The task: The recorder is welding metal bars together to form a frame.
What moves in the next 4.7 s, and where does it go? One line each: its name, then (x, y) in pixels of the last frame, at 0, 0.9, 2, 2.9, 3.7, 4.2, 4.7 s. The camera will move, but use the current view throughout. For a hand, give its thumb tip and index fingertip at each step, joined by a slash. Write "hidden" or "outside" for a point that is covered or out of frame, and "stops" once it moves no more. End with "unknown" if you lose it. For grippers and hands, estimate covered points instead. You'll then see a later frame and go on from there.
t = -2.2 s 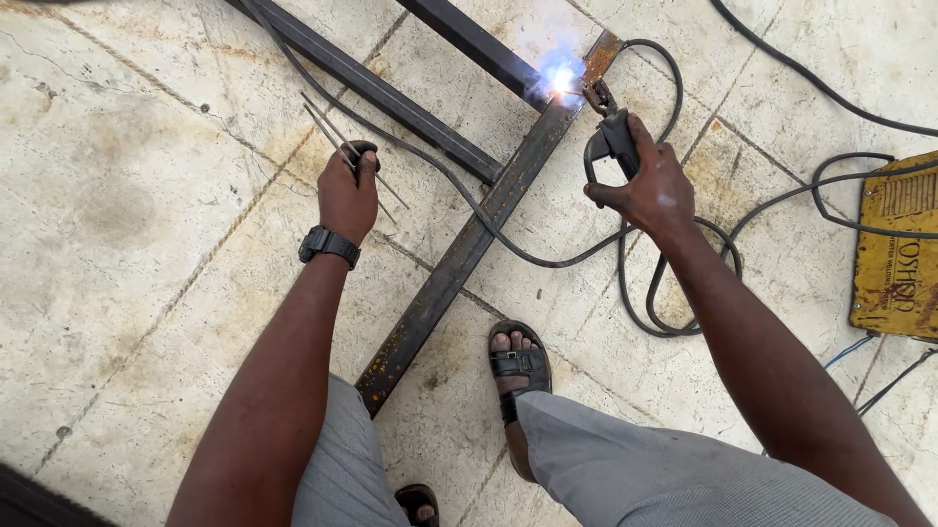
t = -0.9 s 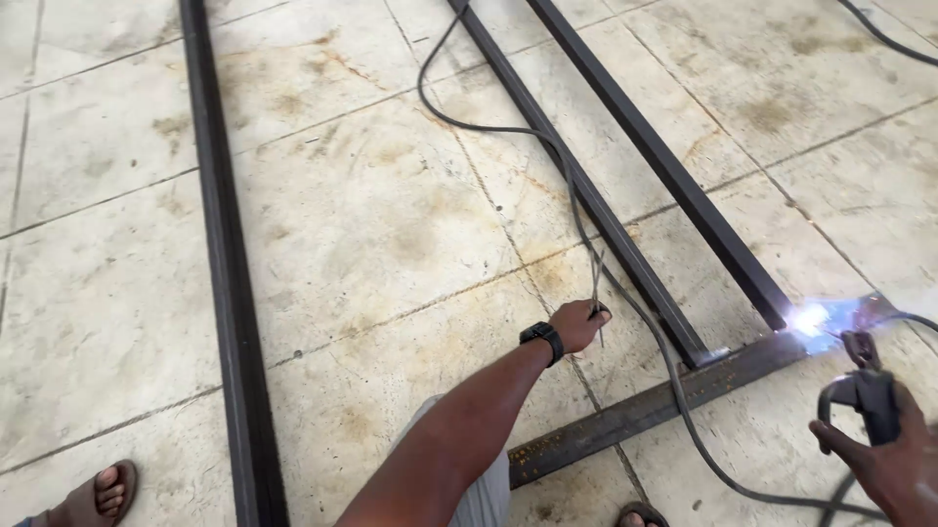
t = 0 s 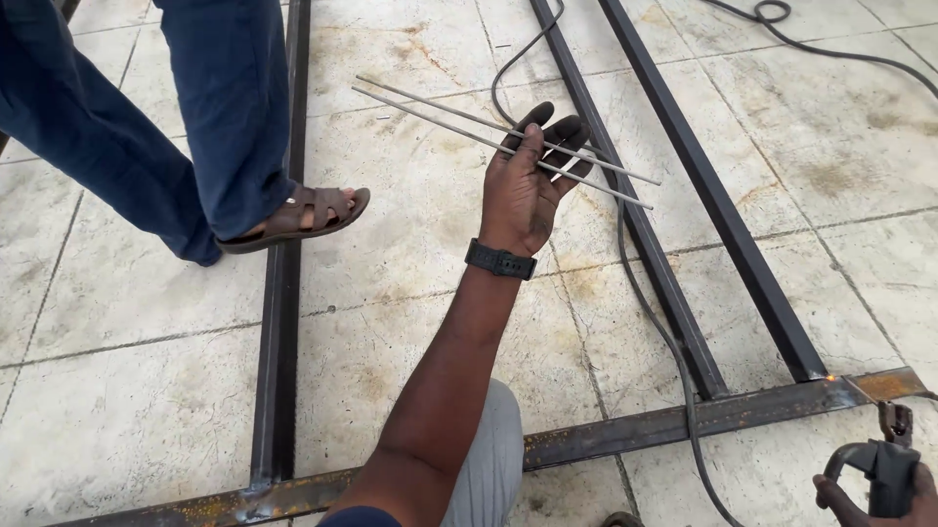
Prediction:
black welding electrode holder: hidden (915, 451) (898, 439) (882, 440) (883, 443) (874, 440) (890, 442)
pair of long welding rods: (506, 141) (603, 224) (610, 302) (580, 306) (580, 308) (576, 306) (572, 306)
left hand: (529, 126)/(547, 109) (584, 253)/(577, 253) (596, 309)/(595, 302) (593, 311)/(582, 305) (592, 312)/(580, 306) stops

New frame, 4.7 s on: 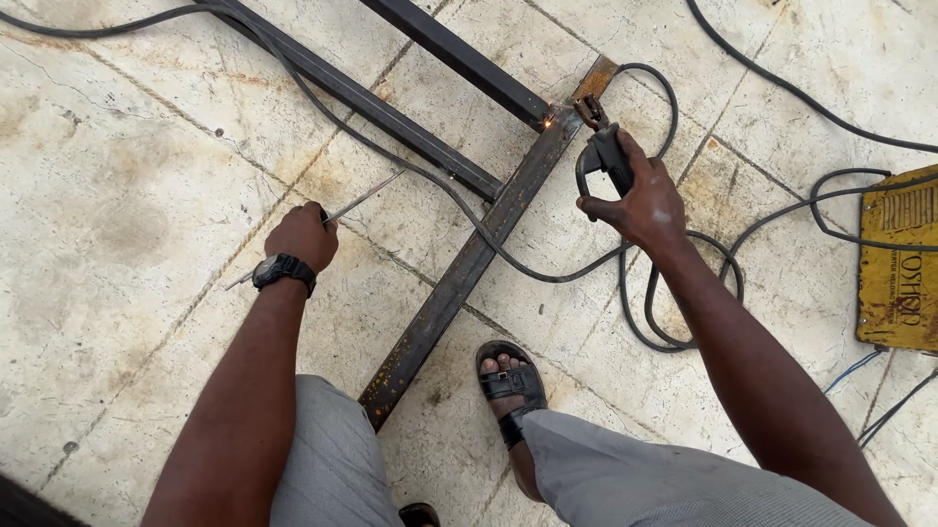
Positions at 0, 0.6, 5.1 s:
pair of long welding rods: (317, 228) (319, 231) (358, 257)
left hand: (334, 223)/(319, 224) (334, 227)/(321, 223) outside

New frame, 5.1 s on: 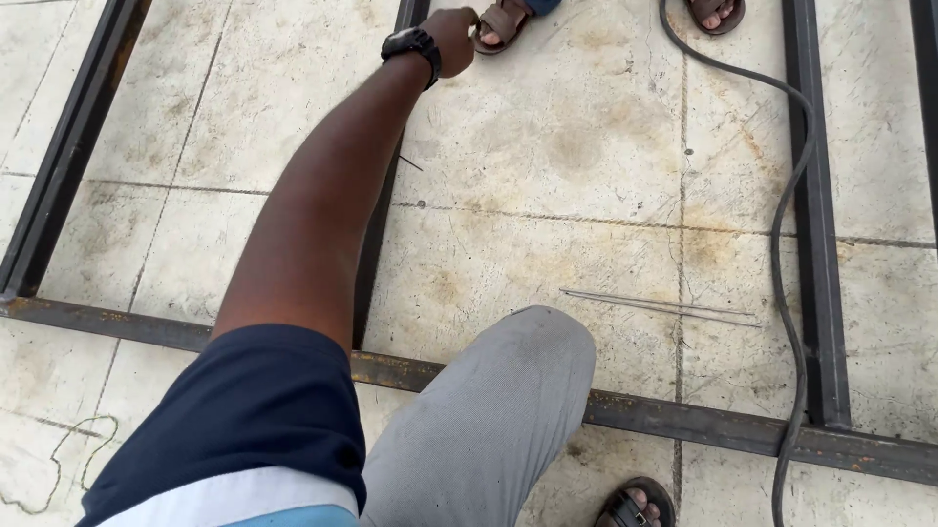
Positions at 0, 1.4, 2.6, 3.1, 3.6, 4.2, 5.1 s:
short thin welding rod: (409, 162) (751, 280) (865, 416) (891, 466) (840, 438) (846, 396) (810, 342)
left hand: (469, 36)/(472, 19) (749, 261)/(766, 237) (882, 390)/(883, 377) (872, 466)/(917, 446) (834, 440)/(872, 420) (844, 387)/(851, 407) (796, 332)/(807, 343)

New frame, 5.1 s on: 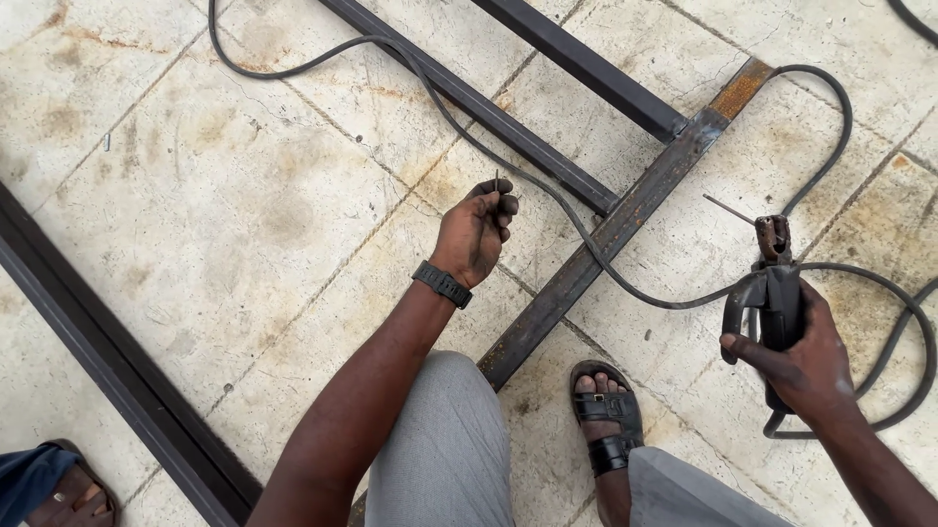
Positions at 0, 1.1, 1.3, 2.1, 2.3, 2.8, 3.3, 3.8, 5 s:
black welding electrode holder: (774, 305) (768, 187) (754, 181) (751, 186) (752, 187) (730, 182) (730, 182) (727, 184) (732, 177)
short thin welding rod: (497, 190) (646, 163) (661, 145) (668, 146) (667, 151) stops
left hand: (490, 190)/(503, 188) (650, 166)/(637, 167) (669, 154)/(651, 158) (661, 159)/(649, 158) (660, 163)/(649, 163) stops
right hand: (726, 344)/(801, 291) (717, 234)/(806, 178) (702, 232)/(787, 167) (699, 240)/(786, 173) (700, 237)/(785, 170) (689, 239)/(768, 165) (688, 239)/(768, 164) (686, 239)/(764, 164) (692, 230)/(766, 159)

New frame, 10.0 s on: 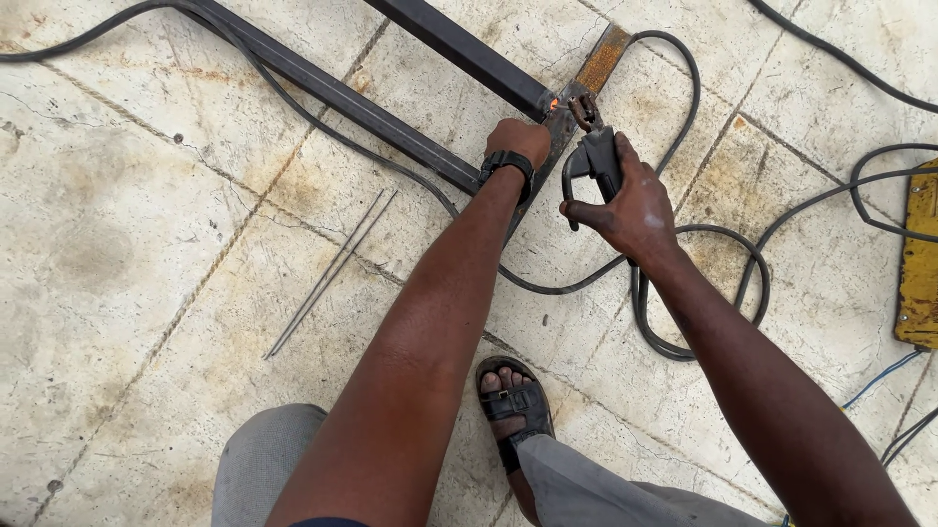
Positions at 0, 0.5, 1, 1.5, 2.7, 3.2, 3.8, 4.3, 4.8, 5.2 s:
short thin welding rod: (544, 123) (546, 123) (547, 118) (549, 117) (542, 122) (539, 124) (521, 118) (506, 118) (501, 125) (500, 139)
left hand: (536, 132)/(530, 144) (539, 135)/(531, 140) (541, 129)/(536, 144) (545, 129)/(537, 139) (535, 132)/(523, 139) (531, 136)/(519, 148) (518, 133)/(513, 146) (508, 131)/(501, 136) (503, 138)/(494, 141) (496, 137)/(487, 142)

